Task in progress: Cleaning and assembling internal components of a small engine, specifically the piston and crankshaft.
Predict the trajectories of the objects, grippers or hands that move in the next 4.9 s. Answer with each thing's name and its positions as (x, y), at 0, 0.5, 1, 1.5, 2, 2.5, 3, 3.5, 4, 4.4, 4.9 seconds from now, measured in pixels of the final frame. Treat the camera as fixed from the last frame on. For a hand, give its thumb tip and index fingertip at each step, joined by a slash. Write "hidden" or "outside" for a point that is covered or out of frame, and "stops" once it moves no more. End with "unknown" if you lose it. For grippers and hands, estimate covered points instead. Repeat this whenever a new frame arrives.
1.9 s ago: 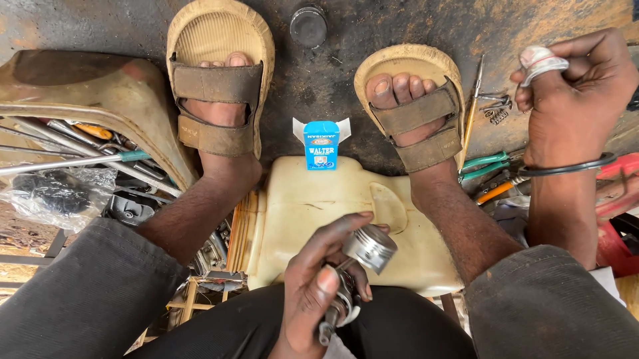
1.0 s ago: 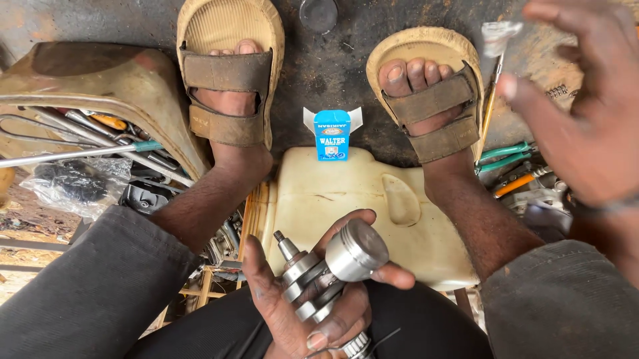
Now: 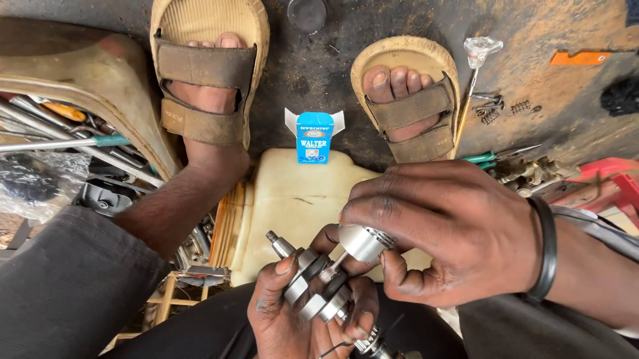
steel crankshaft and piston assembly: (326, 281) (345, 276) (366, 293) (376, 296) (375, 292) (381, 292) stops
left hand: (285, 257)/(349, 230) (353, 298)/(362, 229) (398, 300)/(361, 280) (412, 304)/(374, 290) (412, 303)/(373, 290) (416, 304)/(374, 287) (417, 302)/(376, 294) (413, 301)/(375, 291) (413, 301)/(372, 298) (409, 300)/(372, 293) (406, 302)/(371, 292)
right hand: (388, 251)/(355, 214) (423, 284)/(372, 222) (414, 288)/(386, 250) (414, 279)/(397, 247) (412, 280)/(399, 244) (415, 273)/(405, 239) (410, 271)/(405, 247) (409, 268)/(418, 242) (403, 277)/(404, 247) (404, 273)/(408, 245) (406, 271)/(404, 244)

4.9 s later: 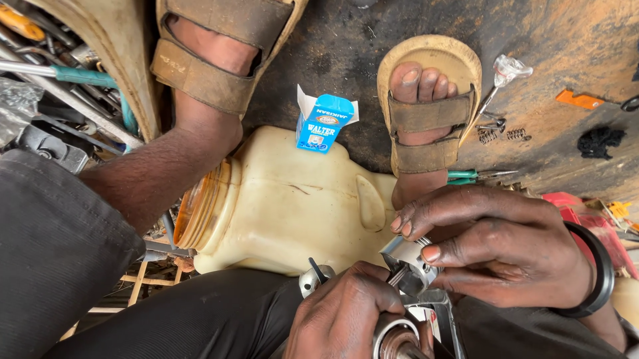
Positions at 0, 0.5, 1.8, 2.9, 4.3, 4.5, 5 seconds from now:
steel crankshaft and piston assembly: (397, 307) (400, 311) (430, 312) (442, 275) hidden hidden hidden
left hand: (421, 318)/(384, 305) (416, 316)/(383, 306) (314, 218)/(351, 244) (389, 251)/(378, 203) unknown
right hand: (426, 286)/(435, 258) (425, 289)/(436, 263) (417, 249)/(403, 191) (436, 243)/(442, 173) (487, 165)/(554, 84) (462, 167)/(494, 110) (464, 158)/(488, 107)

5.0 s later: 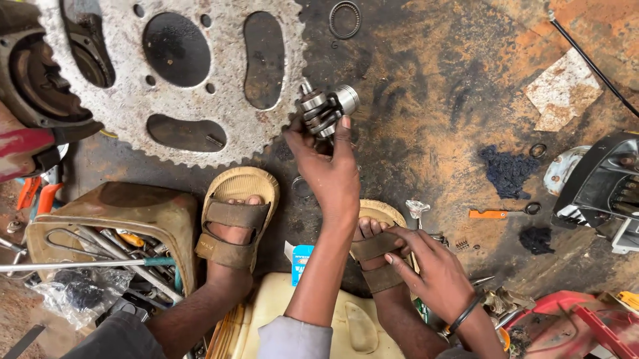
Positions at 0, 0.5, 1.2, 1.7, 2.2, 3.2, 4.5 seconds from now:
steel crankshaft and piston assembly: (324, 112) (306, 63) (323, 59) (485, 208) stops
left hand: (346, 119)/(312, 110) (321, 79)/(295, 66) (340, 85)/(294, 51) (432, 332)/(361, 278) outside outside unknown
right hand: (391, 259)/(394, 229) (394, 258)/(396, 231) (395, 253)/(397, 227) (437, 267)/(436, 237) outside outside outside

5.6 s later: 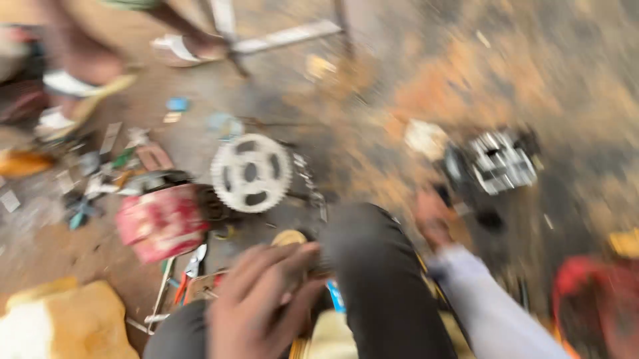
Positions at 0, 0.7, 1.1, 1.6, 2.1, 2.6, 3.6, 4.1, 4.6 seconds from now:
dark blue rag: (441, 193) (396, 348) (294, 269) (341, 149) (284, 255) (279, 251) (292, 279) (271, 269) (276, 234)
small metal coil spring: hidden (280, 307) (278, 288) (277, 269) (269, 284) (238, 283) (223, 301) (222, 292) (220, 283)
left hand: (323, 285)/(305, 252) (292, 324)/(266, 295) (269, 296)/(249, 269) (285, 289)/(268, 255) (273, 302)/(261, 268) (240, 309)/(239, 264) (234, 323)/(214, 287) (241, 314)/(218, 287) (236, 292)/(206, 270)
right hand: (420, 197)/(419, 185) outside (259, 302)/(263, 282) (288, 186)/(299, 165) (258, 317)/(245, 301) (205, 303)/(227, 255) (243, 336)/(238, 290) (220, 342)/(232, 273) (234, 275)/(244, 246)

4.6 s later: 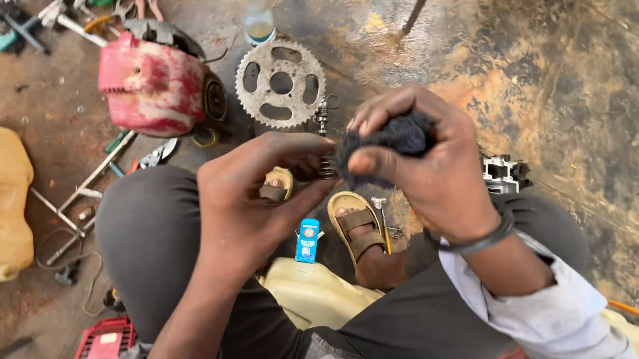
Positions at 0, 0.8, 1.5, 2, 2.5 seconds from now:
dark blue rag: (384, 145) (383, 151) (392, 157) (381, 154) (391, 162)
small metal coil spring: (329, 165) (318, 156) (311, 145) hidden hidden
left hand: (335, 183)/(327, 142) (323, 180)/(319, 138) (316, 167)/(310, 126) (336, 181)/(327, 138) (343, 185)/(336, 152)
right hand: (350, 160)/(370, 136) (335, 161)/(349, 137) (343, 160)/(345, 140) (329, 170)/(345, 140) (334, 173)/(360, 142)

